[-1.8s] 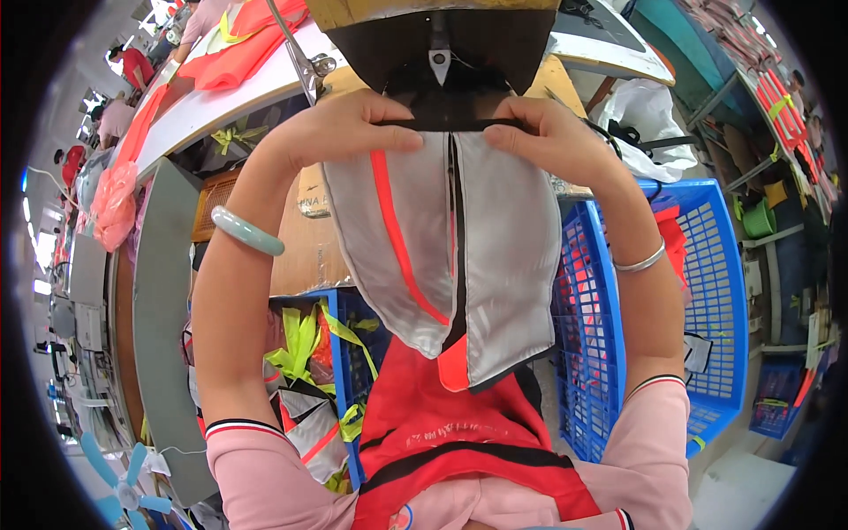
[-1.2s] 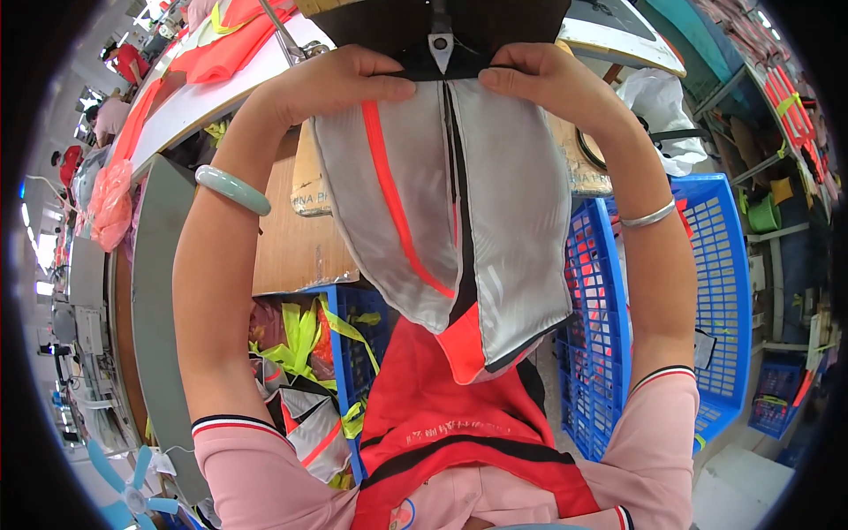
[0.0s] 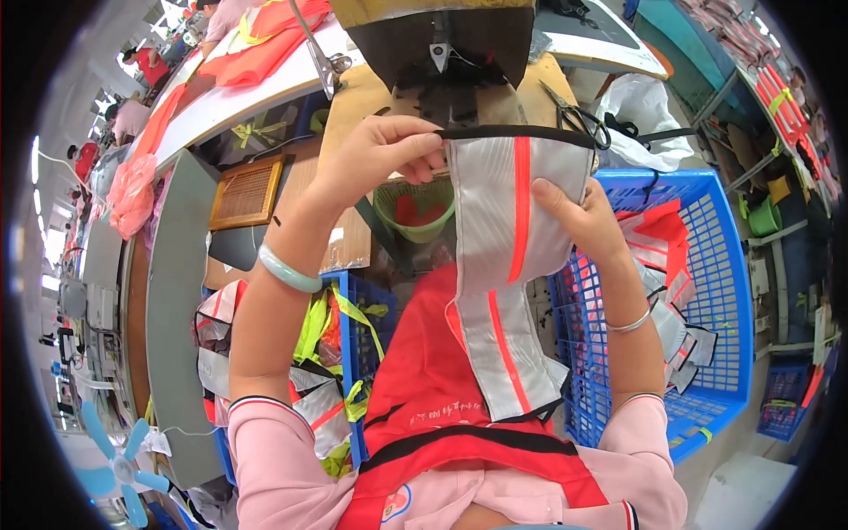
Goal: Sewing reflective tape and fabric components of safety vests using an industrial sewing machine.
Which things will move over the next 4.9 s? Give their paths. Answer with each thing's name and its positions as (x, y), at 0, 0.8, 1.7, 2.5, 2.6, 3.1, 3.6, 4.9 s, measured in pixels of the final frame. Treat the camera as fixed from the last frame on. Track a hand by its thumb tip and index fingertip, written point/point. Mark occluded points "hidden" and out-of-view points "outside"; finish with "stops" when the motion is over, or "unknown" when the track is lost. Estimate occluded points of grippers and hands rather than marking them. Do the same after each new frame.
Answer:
grey vest panel with orange stripe: (510, 252) (502, 223) (621, 277) (672, 314) stops
linked grey and orange vest panels with black binding: (315, 411) (315, 411) (315, 411) (284, 417) (283, 422) (221, 418) (319, 417) (253, 389)
left hand: (436, 146)/(445, 151) (432, 87)/(422, 95) (372, 179)/(379, 184) (348, 420)/(333, 399) (341, 429)/(325, 410) (222, 398)/(214, 389) (451, 414)/(444, 411) (201, 332)/(170, 289)
right hand: (537, 187)/(525, 187) (519, 120)/(510, 121) (664, 203)/(658, 190) (761, 311)/(763, 314) (748, 305)/(746, 303) (542, 278)/(537, 269) (393, 386)/(363, 356) (354, 325)/(340, 265)

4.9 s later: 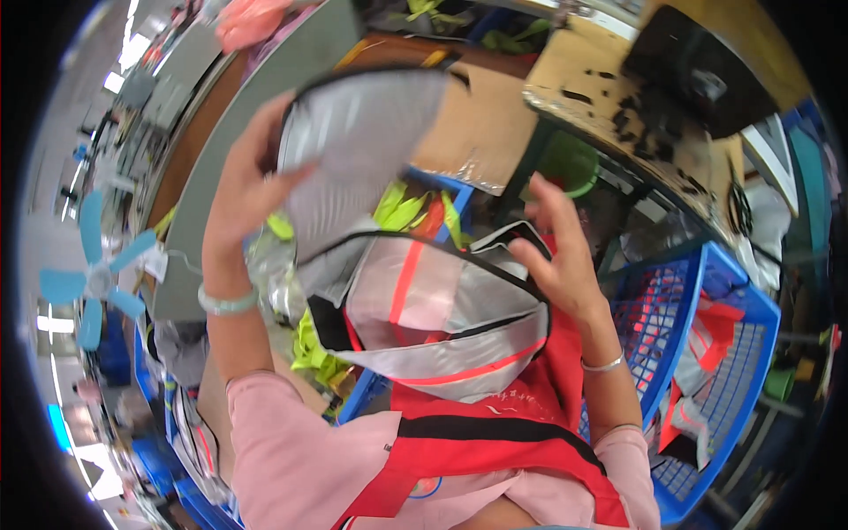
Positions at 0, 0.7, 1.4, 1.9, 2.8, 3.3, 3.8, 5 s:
linked grey and orange vest panels with black binding: (404, 278) (680, 393) (816, 221) (771, 185) (700, 200) (695, 338) hidden (737, 186)
left hand: (313, 164)/(301, 93) (581, 209)/(597, 188) (674, 122)/(666, 127) (689, 118)/(679, 116) (682, 77)/(672, 79) (658, 230)/(644, 216) (685, 228)/(689, 219) (686, 103)/(662, 89)
right hand: (511, 254)/(533, 185) (565, 238)/(550, 249) (701, 174)/(688, 161) (705, 130)/(697, 129) (729, 117)/(717, 116) (689, 309)/(669, 283) (677, 241)/(695, 230) (702, 119)/(693, 117)

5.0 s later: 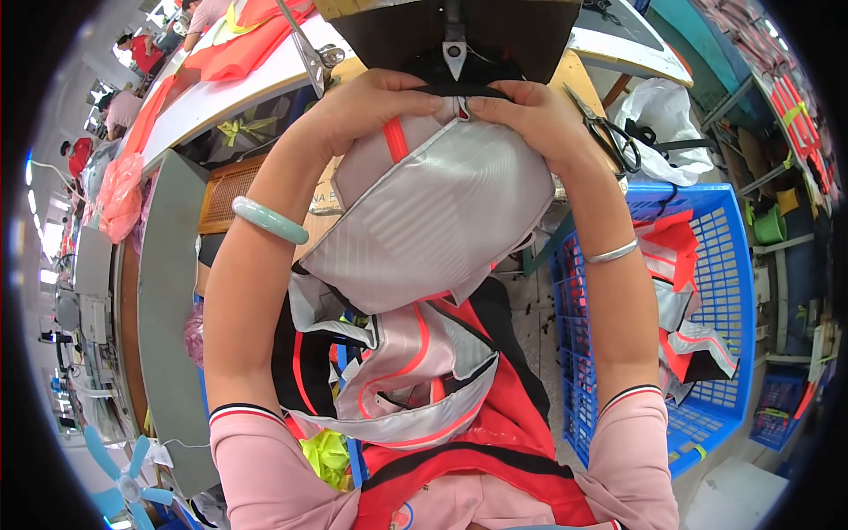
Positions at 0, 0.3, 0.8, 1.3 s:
linked grey and orange vest panels with black binding: (424, 278) (420, 276) (418, 318) (431, 361)
left hand: (440, 103)/(425, 96) (443, 88)/(420, 81) (453, 182)/(448, 154) (540, 215)/(522, 227)
right hand: (472, 105)/(475, 101) (473, 93)/(470, 90) (526, 239)/(526, 178) (500, 260)/(501, 246)

